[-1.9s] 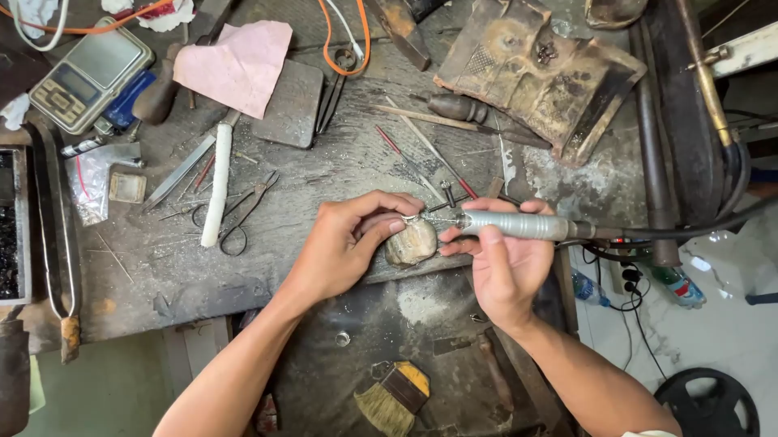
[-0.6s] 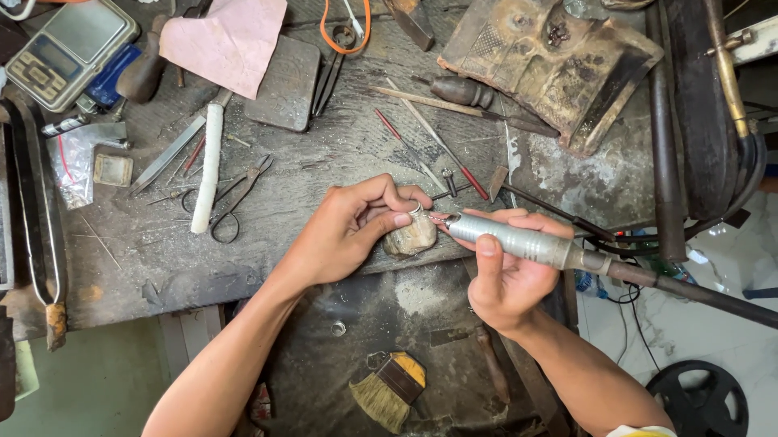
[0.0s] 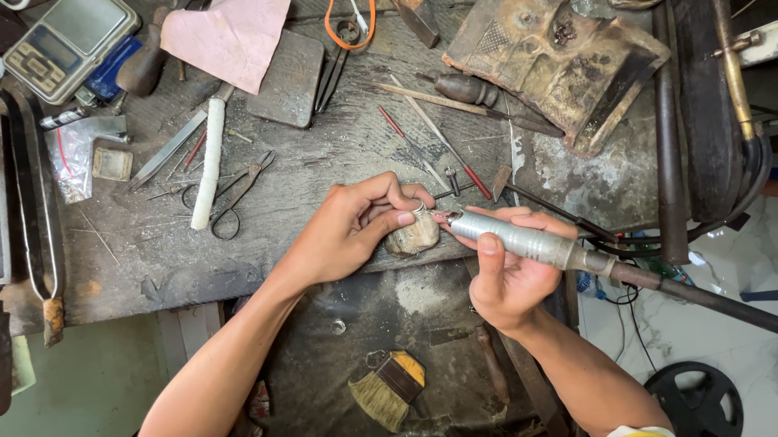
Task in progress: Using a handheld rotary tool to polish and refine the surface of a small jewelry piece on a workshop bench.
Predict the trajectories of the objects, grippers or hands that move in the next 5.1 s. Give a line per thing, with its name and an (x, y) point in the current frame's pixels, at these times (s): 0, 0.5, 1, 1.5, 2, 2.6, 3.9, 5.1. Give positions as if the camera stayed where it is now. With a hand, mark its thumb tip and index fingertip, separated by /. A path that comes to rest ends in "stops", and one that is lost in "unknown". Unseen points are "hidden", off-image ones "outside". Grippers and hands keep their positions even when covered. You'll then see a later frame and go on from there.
left hand: (413, 214)/(409, 216) (413, 215)/(408, 217) (414, 214)/(407, 217) (415, 214)/(408, 217) (414, 215)/(409, 220) (418, 216)/(413, 221) (410, 208)/(428, 189) (415, 214)/(413, 217)
right hand: (491, 233)/(517, 219) (489, 233)/(516, 221) (492, 234)/(519, 221) (478, 229)/(510, 216) (463, 234)/(488, 221) (467, 232)/(490, 217) (480, 234)/(498, 224) (467, 230)/(487, 213)

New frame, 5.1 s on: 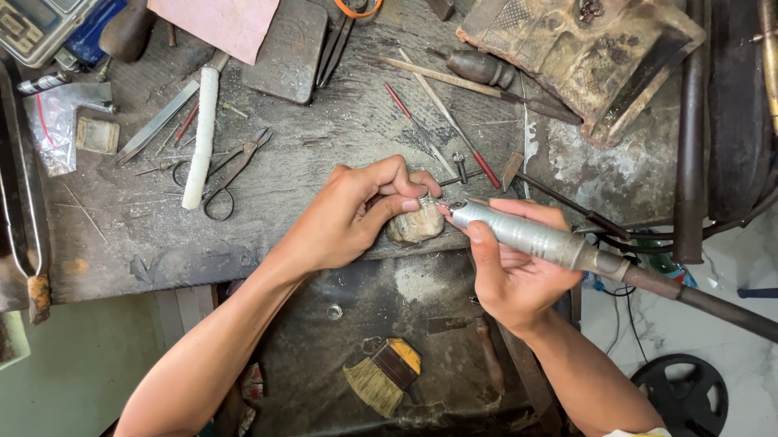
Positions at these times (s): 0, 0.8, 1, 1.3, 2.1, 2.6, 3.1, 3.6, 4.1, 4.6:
right hand: (475, 221)/(497, 205) (456, 215)/(482, 198) (467, 220)/(489, 203) (479, 217)/(499, 204) (459, 211)/(490, 193) (456, 217)/(485, 199) (477, 222)/(501, 205) (463, 221)/(489, 205) stops

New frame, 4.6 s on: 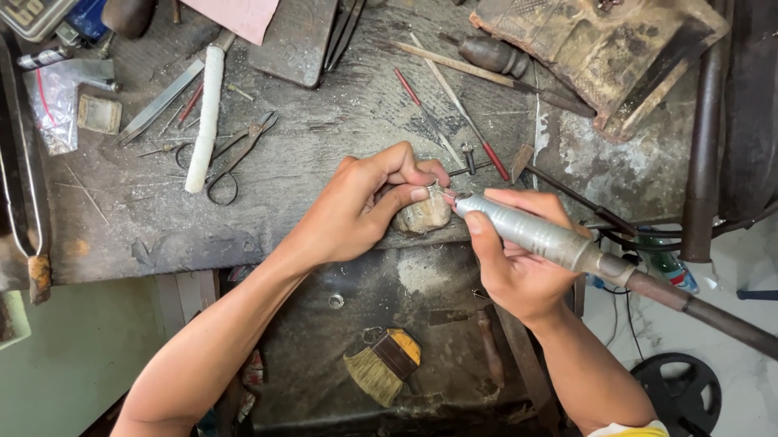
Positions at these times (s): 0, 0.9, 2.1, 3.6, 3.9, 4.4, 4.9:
silver rotary tool handpiece: (521, 228) (519, 226) (526, 225) (541, 227) (541, 224) stops
small silver ring: (434, 189) (433, 189) (420, 178) (420, 176) (416, 170) stops
left hand: (429, 190)/(425, 191) (432, 192)/(427, 196) (420, 189)/(419, 167) (420, 185)/(434, 166) (413, 177)/(422, 155) stops
right hand: (470, 212)/(495, 199) (463, 213)/(487, 194) (491, 218)/(506, 196) (504, 221)/(519, 196) stops

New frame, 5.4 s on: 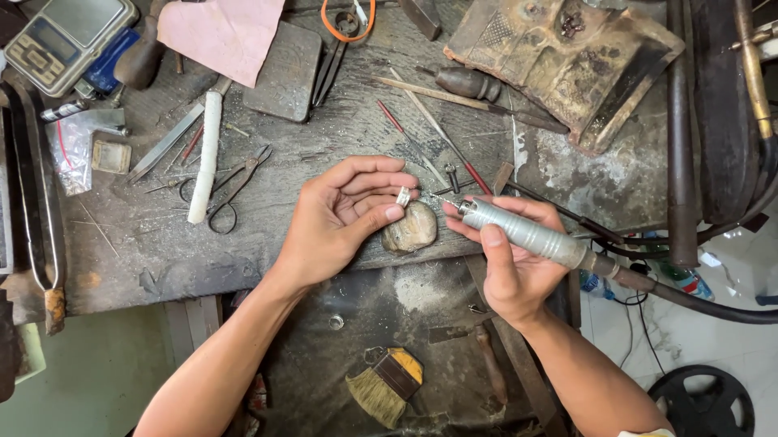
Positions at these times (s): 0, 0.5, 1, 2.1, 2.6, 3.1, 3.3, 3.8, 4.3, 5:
silver rotary tool handpiece: (523, 232) (532, 227) (560, 222) (591, 217) (594, 216) (581, 215) (582, 213) (573, 213) (570, 213) (564, 214)
small silver ring: (402, 197) (402, 199) (380, 202) hidden hidden (345, 200) stops
left hand: (403, 211)/(401, 170) (400, 213)/(400, 172) (385, 215)/(386, 179) (473, 144)/(506, 111) (443, 145)/(513, 107) (447, 325)/(456, 302) (426, 329)/(452, 296) (415, 326)/(459, 305) (439, 324)/(450, 300) (418, 325)/(457, 310)
right hand: (484, 227)/(501, 201) (494, 223)/(507, 201) (528, 216)/(535, 195) (560, 206)/(568, 186) (561, 207)/(569, 187) (546, 208)/(553, 188) (550, 206)/(556, 187) (543, 206)/(547, 188) (540, 206)/(544, 189) (532, 208)/(540, 191)

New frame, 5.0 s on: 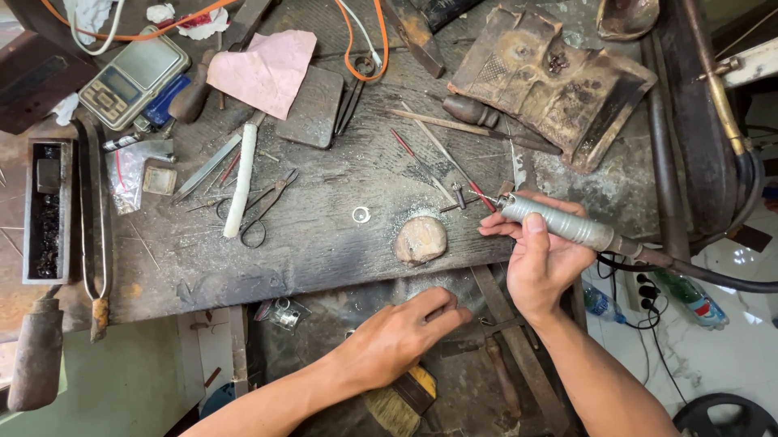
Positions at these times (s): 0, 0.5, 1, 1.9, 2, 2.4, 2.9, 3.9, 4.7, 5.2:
silver rotary tool handpiece: (558, 221) (557, 221) (555, 221) (535, 239) (533, 238) (536, 239) (548, 226) (541, 219) stops
small silver ring: (361, 215) (361, 215) (361, 215) (361, 215) (361, 215) (361, 215) (361, 215) (404, 228) (393, 229) (387, 214)
long white wax stick: (244, 181) (244, 181) (243, 175) (431, 231) (431, 231) (427, 223) (221, 168) stops
left hand: (429, 330)/(466, 314) (415, 330)/(478, 300) (255, 182)/(231, 184) (429, 228)/(441, 233) (429, 230)/(440, 235) (424, 231)/(435, 229) (288, 182)/(283, 152) (401, 239)/(400, 209) (391, 232)/(387, 234) (387, 224)/(389, 216)
right hand: (529, 216)/(535, 202) (531, 216)/(531, 202) (529, 216)/(533, 201) (509, 236)/(511, 224) (506, 236)/(511, 223) (508, 236)/(511, 223) (520, 220)/(530, 204) stops

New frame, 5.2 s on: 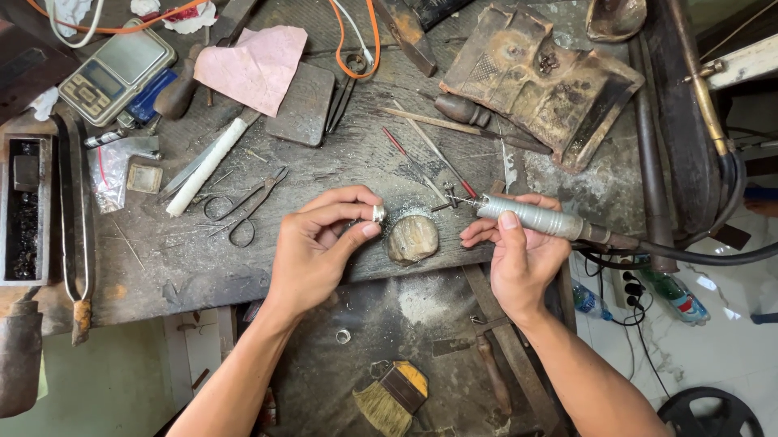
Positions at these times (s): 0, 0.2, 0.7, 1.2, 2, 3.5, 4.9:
small silver ring: (378, 214) (349, 197) (339, 188) (335, 201) (384, 300) hidden (418, 218)
left hand: (378, 224)/(380, 216) (350, 199)/(354, 203) (334, 185)/(328, 196) (337, 213)/(327, 211) (383, 319)/(382, 307) (421, 224)/(426, 214) (414, 223)/(417, 215)
right hand: (507, 215)/(520, 202) (507, 215)/(519, 202) (505, 215)/(516, 203) (506, 215)/(516, 202) (502, 215)/(507, 203) (510, 210)/(539, 190) (527, 210)/(534, 196)

